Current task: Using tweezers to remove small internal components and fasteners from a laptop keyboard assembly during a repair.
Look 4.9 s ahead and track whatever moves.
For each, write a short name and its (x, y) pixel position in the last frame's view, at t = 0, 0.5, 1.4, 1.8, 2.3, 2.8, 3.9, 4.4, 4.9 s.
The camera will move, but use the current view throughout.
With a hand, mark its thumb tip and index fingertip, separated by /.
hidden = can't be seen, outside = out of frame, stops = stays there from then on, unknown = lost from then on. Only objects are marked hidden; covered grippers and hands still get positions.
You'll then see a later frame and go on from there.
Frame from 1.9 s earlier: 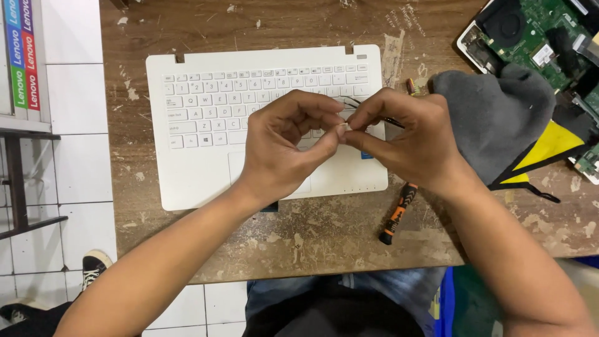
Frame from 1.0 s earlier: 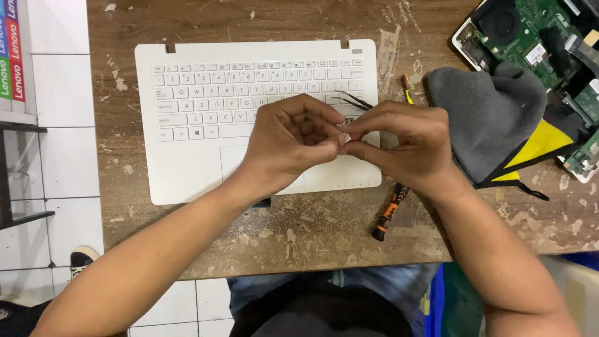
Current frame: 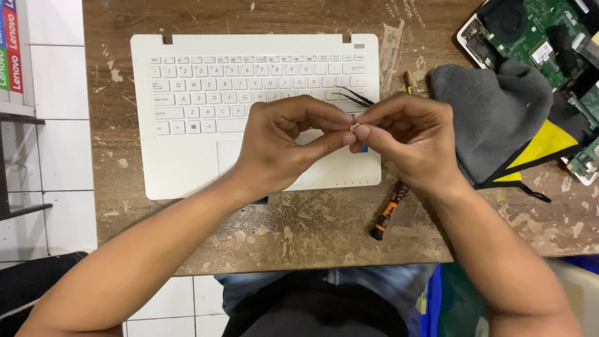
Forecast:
small white keycap: (354, 127) (351, 126) (350, 126) (354, 131) (356, 135) (361, 141) (356, 134) (353, 132) (351, 131)
tiny white key hinge clip: hidden (372, 119) (356, 124) hidden hidden hidden hidden hidden hidden
left hand: (353, 143)/(350, 124) (351, 130)/(349, 120) (348, 133)/(353, 120) (353, 142)/(360, 120) (355, 146)/(359, 129) (359, 155)/(360, 134) (352, 142)/(357, 126) stops
right hand: (356, 133)/(359, 125) (371, 121)/(386, 117) (358, 125)/(364, 119) (358, 127)/(368, 126) (364, 132)/(361, 141) (362, 145)/(377, 127) (356, 135)/(367, 127) (356, 130)/(362, 127) (352, 131)/(363, 128)

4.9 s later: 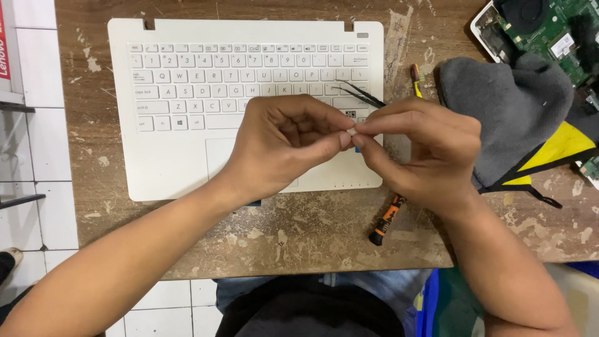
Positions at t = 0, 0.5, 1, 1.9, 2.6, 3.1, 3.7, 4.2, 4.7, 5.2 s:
small white keycap: (351, 132) (350, 130) (350, 132) (346, 132) (343, 141) (344, 144) (344, 143) (355, 134) (351, 139) (345, 144)
left hand: (354, 141)/(355, 126) (349, 139)/(343, 108) (352, 140)/(343, 115) (342, 138)/(329, 105) (333, 144)/(310, 119) (342, 150)/(312, 133) (342, 152)/(309, 133) (350, 146)/(332, 117) (347, 146)/(329, 119) (344, 149)/(326, 121)
right hand: (353, 132)/(364, 129) (350, 132)/(355, 127) (349, 133)/(356, 129) (352, 135)/(351, 133) (349, 143)/(348, 143) (348, 147)/(352, 147) (347, 143)/(350, 145) (355, 131)/(360, 136) (353, 141)/(357, 144) (348, 146)/(353, 149)

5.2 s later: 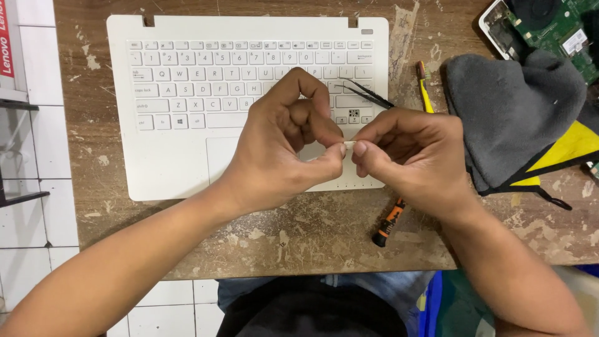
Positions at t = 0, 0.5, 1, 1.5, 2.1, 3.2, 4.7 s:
small white keycap: (349, 144) (343, 151) (351, 149) (354, 143) (356, 142) (361, 140) hidden
left hand: (348, 149)/(330, 120) (341, 155)/(322, 125) (346, 153)/(325, 124) (352, 150)/(326, 116) (355, 151)/(329, 122) (359, 151)/(364, 130) (351, 134)/(363, 122)
right hand: (352, 145)/(357, 149) (348, 154)/(352, 153) (357, 152)/(354, 152) (350, 152)/(354, 148) (354, 146)/(361, 148) (361, 140)/(375, 137) (365, 127)/(370, 130)

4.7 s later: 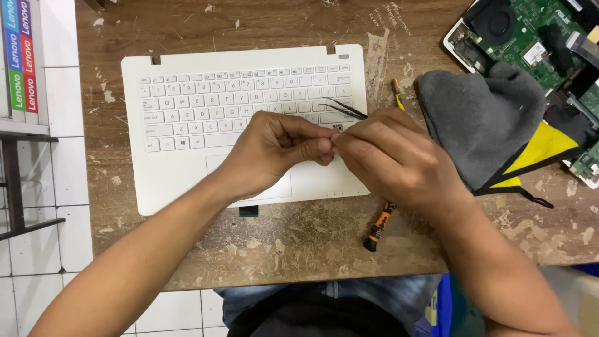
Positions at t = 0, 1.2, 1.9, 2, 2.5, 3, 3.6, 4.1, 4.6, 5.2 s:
small white keycap: hidden (334, 141) (336, 142) (337, 141) (312, 201) (312, 201) hidden hidden (321, 167) (341, 142)
tiny white key hinge clip: hidden hidden hidden (336, 134) (334, 140) (332, 143) (311, 124) (316, 120) (325, 128) (329, 136)
left hand: (328, 147)/(340, 136) (327, 145)/(337, 135) (330, 144)/(333, 124) (330, 144)/(332, 126) (334, 148)/(331, 135) (331, 146)/(328, 144) (313, 125)/(301, 128) (317, 123)/(304, 124) (323, 132)/(312, 125) (325, 143)/(325, 130)
right hand: (337, 140)/(341, 142) (345, 140)/(338, 135) (340, 140)/(345, 138) (343, 140)/(345, 134) (339, 141)/(342, 131) (333, 147)/(342, 134) (314, 199)/(319, 197) (319, 202)/(319, 195) (324, 170)/(323, 169) (338, 154)/(342, 137)

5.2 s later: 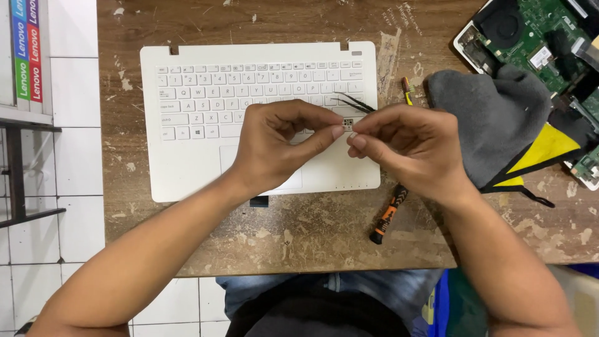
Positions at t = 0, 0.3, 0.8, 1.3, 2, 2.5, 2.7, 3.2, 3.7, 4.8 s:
small white keycap: (354, 135) (353, 138) (339, 156) (326, 172) stops
tiny white key hinge clip: (343, 127) (344, 131) (338, 132) (341, 128) (348, 120) stops
black curved tweezers: (366, 108) (366, 108) (366, 108) (366, 108) (366, 108) (366, 108) (366, 108) (366, 108) (381, 110) (390, 111)
right hand: (351, 146)/(356, 129) (352, 149)/(357, 135) (341, 146)/(336, 139) (345, 131)/(345, 126) (356, 113)/(358, 117) (364, 116)/(368, 113) (360, 117)/(360, 112) (355, 126)/(352, 117) (362, 115)/(361, 90) (368, 118)/(375, 115)

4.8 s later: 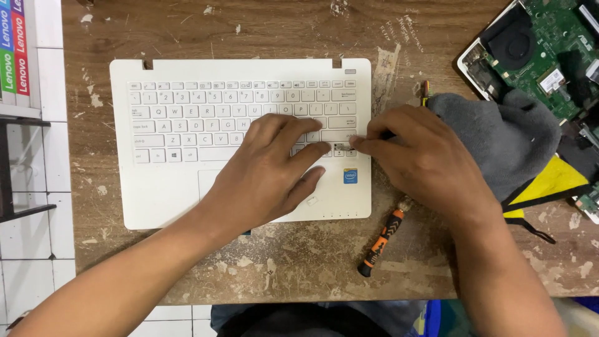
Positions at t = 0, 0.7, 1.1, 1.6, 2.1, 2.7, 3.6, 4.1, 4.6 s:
tiny white key hinge clip: (339, 146) (339, 146) (329, 157) (327, 157) (327, 163) (328, 165) (329, 165) (329, 160) (328, 157)
black curved tweezers: (382, 139) (380, 147) (374, 156) (375, 155) (372, 161) (369, 159) (368, 159) (376, 160) (378, 162)
left hand: (320, 170)/(323, 148) (325, 171)/(325, 143) (325, 163)/(326, 158) (322, 167)/(319, 165) (322, 172)/(318, 171) (326, 173)/(320, 173) (326, 172)/(320, 171) stops
right hand: (357, 147)/(366, 144) (361, 147)/(351, 145) (343, 161)/(342, 154) (346, 160)/(341, 145) (342, 165)/(339, 157) (344, 163)/(339, 156) (345, 164)/(340, 157) (345, 156)/(346, 155) (345, 154)/(344, 154)

